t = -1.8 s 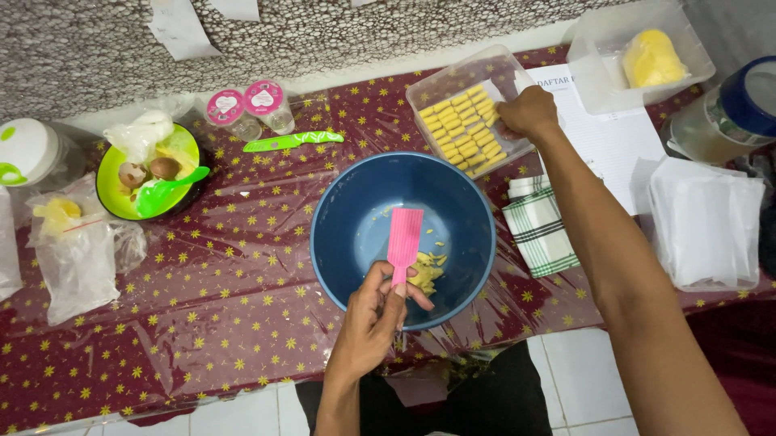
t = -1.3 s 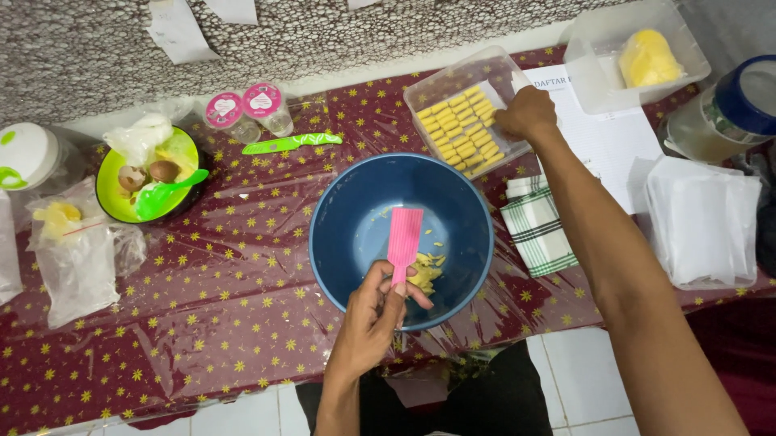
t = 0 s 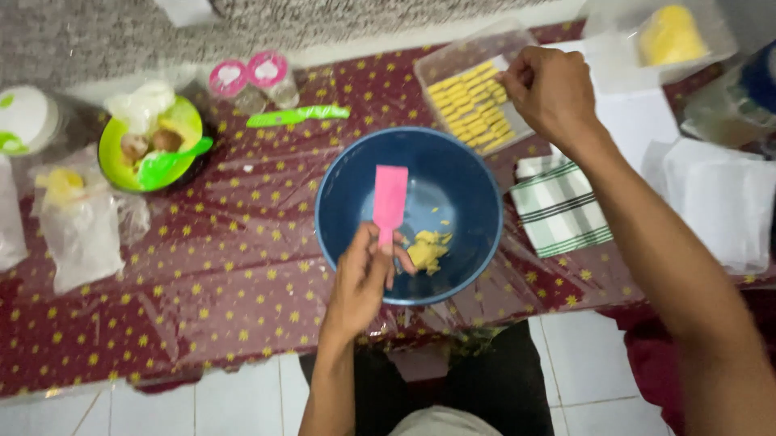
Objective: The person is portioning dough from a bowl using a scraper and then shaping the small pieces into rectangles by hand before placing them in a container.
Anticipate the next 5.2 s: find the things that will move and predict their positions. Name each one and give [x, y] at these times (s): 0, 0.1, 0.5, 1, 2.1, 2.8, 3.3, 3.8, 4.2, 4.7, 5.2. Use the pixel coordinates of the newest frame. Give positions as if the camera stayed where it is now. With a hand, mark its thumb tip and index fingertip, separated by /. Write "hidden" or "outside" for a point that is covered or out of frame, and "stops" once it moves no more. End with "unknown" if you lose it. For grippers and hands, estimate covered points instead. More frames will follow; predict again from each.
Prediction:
pink ridged plastic scraper: [389, 201] [372, 186] [374, 167] [396, 178] [404, 189] [389, 181] [377, 182] [372, 180] [375, 179] [367, 184] [378, 184]
small piece of yellow dough: hidden hidden hidden hidden [406, 235] [414, 223] [416, 221] [416, 226] [422, 225] [455, 189] [438, 195]
lump of yellow dough: [426, 251] [426, 251] [426, 251] [416, 259] [404, 250] [399, 256] [394, 260] [391, 259] [388, 258] [383, 259] [407, 268]
left hand: [387, 242]/[395, 247] [370, 221]/[377, 239] [372, 203]/[371, 212] [395, 212]/[391, 212] [412, 250]/[393, 207] [409, 244]/[386, 207] [410, 242]/[390, 223] [405, 238]/[382, 224] [403, 231]/[386, 224] [396, 240]/[383, 227] [397, 225]/[382, 221]
right hand: [500, 76]/[514, 82] [471, 127]/[475, 144] [442, 237]/[427, 225] [436, 260]/[432, 243] [407, 236]/[405, 225] [416, 236]/[403, 227] [408, 240]/[397, 221] [407, 242]/[393, 227] [406, 234]/[394, 229] [445, 201]/[431, 188] [434, 179]/[446, 210]

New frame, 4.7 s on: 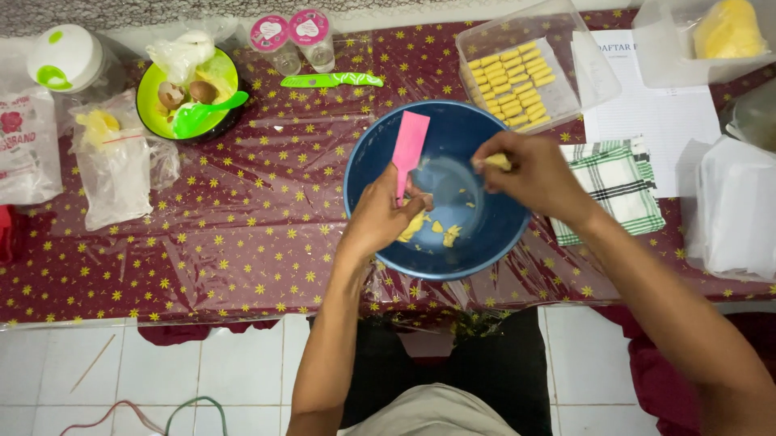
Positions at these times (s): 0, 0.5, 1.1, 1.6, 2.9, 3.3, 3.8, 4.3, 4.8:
pink ridged plastic scraper: [409, 145] [418, 149] [410, 153] [416, 150] [422, 138] [445, 153] [440, 157] [430, 156] [429, 153]
small piece of yellow dough: [496, 161] [478, 165] [456, 170] hidden [468, 170] [466, 171] [461, 172] [434, 168] [417, 165]
lump of yellow dough: [412, 225] [433, 239] [433, 239] [433, 239] [433, 239] hidden hidden hidden hidden
left hand: [430, 205]/[418, 191] [432, 191]/[416, 187] [435, 190]/[429, 207] [426, 184]/[426, 198] [422, 170]/[436, 182] [440, 189]/[453, 200] [438, 200]/[455, 185] [429, 196]/[452, 182] [416, 186]/[446, 199]
right hand: [484, 172]/[472, 157] [477, 147]/[485, 180] [460, 168]/[446, 150] [462, 154]/[460, 155] [471, 164]/[460, 154] [520, 155]/[514, 191] [448, 181]/[454, 158] [443, 176]/[439, 149] [439, 171]/[417, 159]

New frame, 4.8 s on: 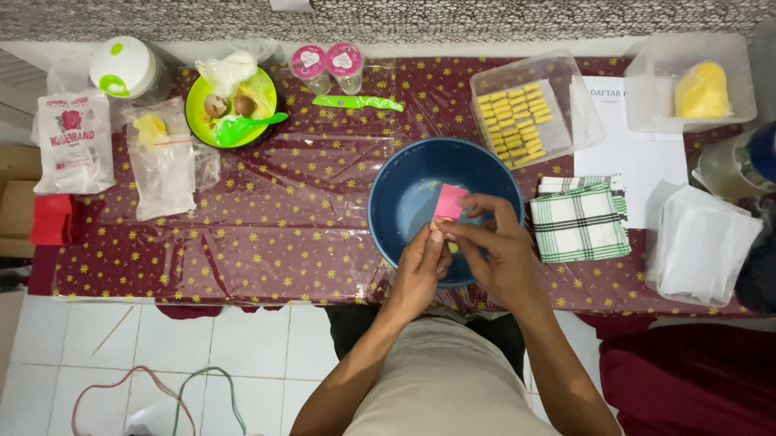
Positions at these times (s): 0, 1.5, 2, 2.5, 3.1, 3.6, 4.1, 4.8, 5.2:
pink ridged plastic scraper: [449, 206] [464, 216] [469, 216] [470, 214] [470, 218] [463, 216] [465, 218] [473, 222] [477, 224]
small piece of yellow dough: [441, 223] [455, 233] [462, 230] [464, 225] [462, 229] [456, 229] [458, 232] [463, 240] [466, 242]
left hand: [437, 231]/[458, 241] [442, 245]/[467, 242] [445, 241]/[471, 251] [452, 236]/[473, 230] [449, 242]/[459, 259] [443, 240]/[455, 262] [453, 244]/[456, 265] [456, 250]/[460, 269] [455, 254]/[465, 267]
right hand: [457, 228]/[442, 220] [439, 229]/[434, 235] [437, 221]/[434, 249] [449, 216]/[433, 229] [440, 216]/[435, 239] [448, 231]/[460, 183] [452, 233]/[459, 191] [458, 233]/[467, 202] [458, 228]/[463, 209]

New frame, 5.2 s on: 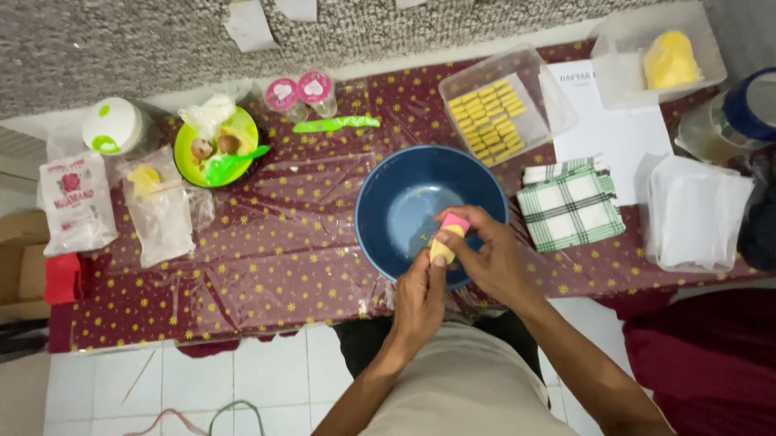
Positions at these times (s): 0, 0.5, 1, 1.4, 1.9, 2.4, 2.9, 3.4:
right hand: [434, 232]/[436, 213] [438, 231]/[437, 222] [439, 232]/[428, 233] [434, 232]/[429, 251] [443, 220]/[431, 246] [439, 218]/[427, 241] [429, 240]/[426, 251] [431, 259]/[413, 235]

